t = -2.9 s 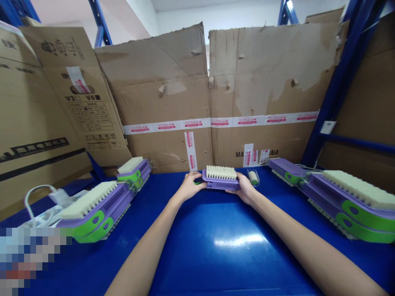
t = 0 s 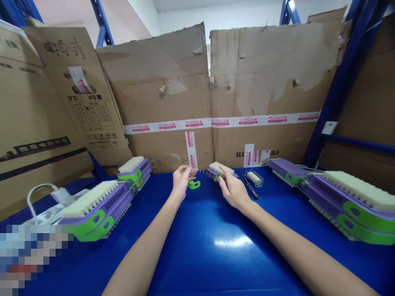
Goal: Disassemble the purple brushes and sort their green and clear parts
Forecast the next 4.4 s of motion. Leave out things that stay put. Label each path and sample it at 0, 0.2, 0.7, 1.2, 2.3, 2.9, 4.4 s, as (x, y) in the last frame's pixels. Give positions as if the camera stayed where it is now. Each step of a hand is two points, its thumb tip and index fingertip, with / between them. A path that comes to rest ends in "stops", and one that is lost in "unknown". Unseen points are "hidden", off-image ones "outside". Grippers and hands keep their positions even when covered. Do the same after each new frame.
small brush head in clear holder: (254, 178) (254, 178) (254, 178) hidden (262, 168) stops
right hand: (220, 178)/(218, 167) (221, 177)/(220, 169) (225, 172)/(221, 169) (250, 174)/(250, 172) (262, 172)/(263, 173) (257, 174)/(260, 175) (222, 178)/(220, 164)

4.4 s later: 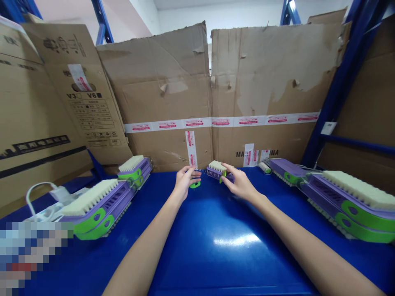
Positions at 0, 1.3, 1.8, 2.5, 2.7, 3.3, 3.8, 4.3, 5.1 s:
small lime-green clip: (222, 176) (229, 173) (258, 165) (267, 165) stops
left hand: (197, 165)/(196, 168) (200, 165)/(198, 179) (199, 164)/(198, 177) (201, 164)/(199, 177) (200, 164)/(199, 177) (201, 165)/(200, 178) (204, 166)/(202, 179) (205, 167)/(204, 176) (198, 171)/(196, 175)
right hand: (223, 177)/(221, 164) (230, 167)/(228, 163) (251, 162)/(254, 165) (265, 167)/(266, 168) (266, 167)/(267, 169) (263, 167)/(265, 169) (261, 167)/(262, 167) (215, 182)/(212, 172) (259, 173)/(262, 174)

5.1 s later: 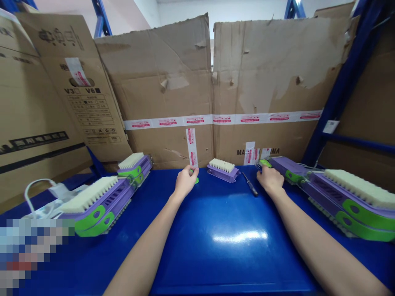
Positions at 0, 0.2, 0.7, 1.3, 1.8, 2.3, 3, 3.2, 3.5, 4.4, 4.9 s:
green plastic end cap: (196, 180) (195, 178) (193, 178) (192, 178) (206, 174) (209, 173) (251, 166) stops
left hand: (199, 169)/(197, 173) (198, 175)/(196, 174) (194, 173)/(189, 173) (196, 181)/(190, 172) (212, 181)/(204, 170) (210, 179)/(206, 166) (216, 181)/(209, 166) stops
right hand: (260, 172)/(263, 173) (260, 172)/(265, 173) (265, 177)/(265, 174) (261, 169)/(265, 168) (223, 170)/(223, 163) (210, 179)/(209, 168) (252, 168)/(257, 167) (252, 169)/(258, 168) (252, 169)/(257, 168) (254, 169)/(257, 166) (240, 163)/(243, 158)

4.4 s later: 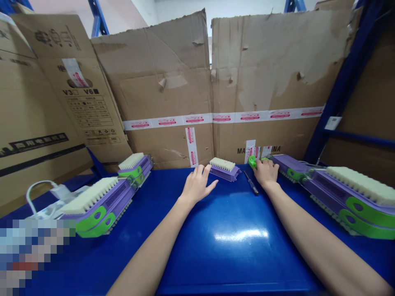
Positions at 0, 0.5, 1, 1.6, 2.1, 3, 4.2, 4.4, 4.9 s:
purple brush body with white bristles: (224, 169) (224, 169) (224, 169) (224, 169) (224, 169) (224, 169) (222, 161) (230, 151) (266, 148)
purple brush with green end: (292, 168) (292, 168) (292, 168) (290, 168) (289, 168) (222, 152) (209, 179) stops
left hand: (216, 180)/(210, 166) (214, 180)/(210, 167) (213, 181)/(210, 169) (213, 182)/(210, 170) (213, 183)/(210, 170) (197, 166)/(192, 162) (201, 169)/(194, 163) (213, 176)/(207, 166) (220, 182)/(215, 171)
right hand: (255, 167)/(258, 164) (241, 161)/(244, 156) (252, 157)/(256, 150) (273, 158)/(281, 155) (275, 159)/(286, 157) (215, 150)/(223, 136) (222, 166)/(226, 152) (228, 156)/(235, 143) (261, 147)/(273, 141)

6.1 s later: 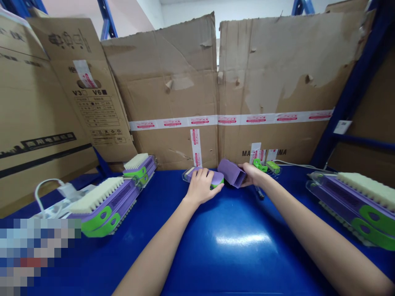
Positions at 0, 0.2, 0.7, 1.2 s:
purple brush body with white bristles: (232, 173) (230, 177) (235, 172) (253, 162)
right hand: (237, 167)/(234, 171) (234, 167)/(235, 170) (236, 166)/(238, 162) (245, 160)/(251, 154)

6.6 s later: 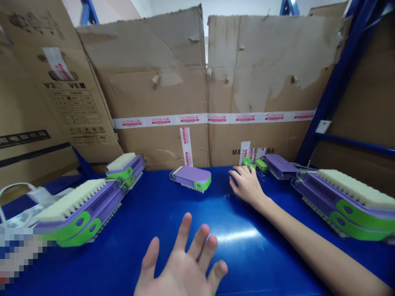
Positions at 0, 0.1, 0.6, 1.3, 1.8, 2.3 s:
purple brush with green end: (192, 178) (192, 178) (192, 178) (194, 177) (201, 180) (193, 175)
left hand: (160, 235)/(187, 216) (162, 225)/(188, 206) (168, 201)/(185, 187) (185, 163)/(183, 170) (206, 181)/(203, 176) (192, 181)/(187, 175)
right hand: (231, 177)/(228, 173) (230, 177)/(228, 174) (229, 179)/(226, 175) (227, 182)/(223, 178) (224, 180)/(220, 175) (223, 181)/(219, 173)

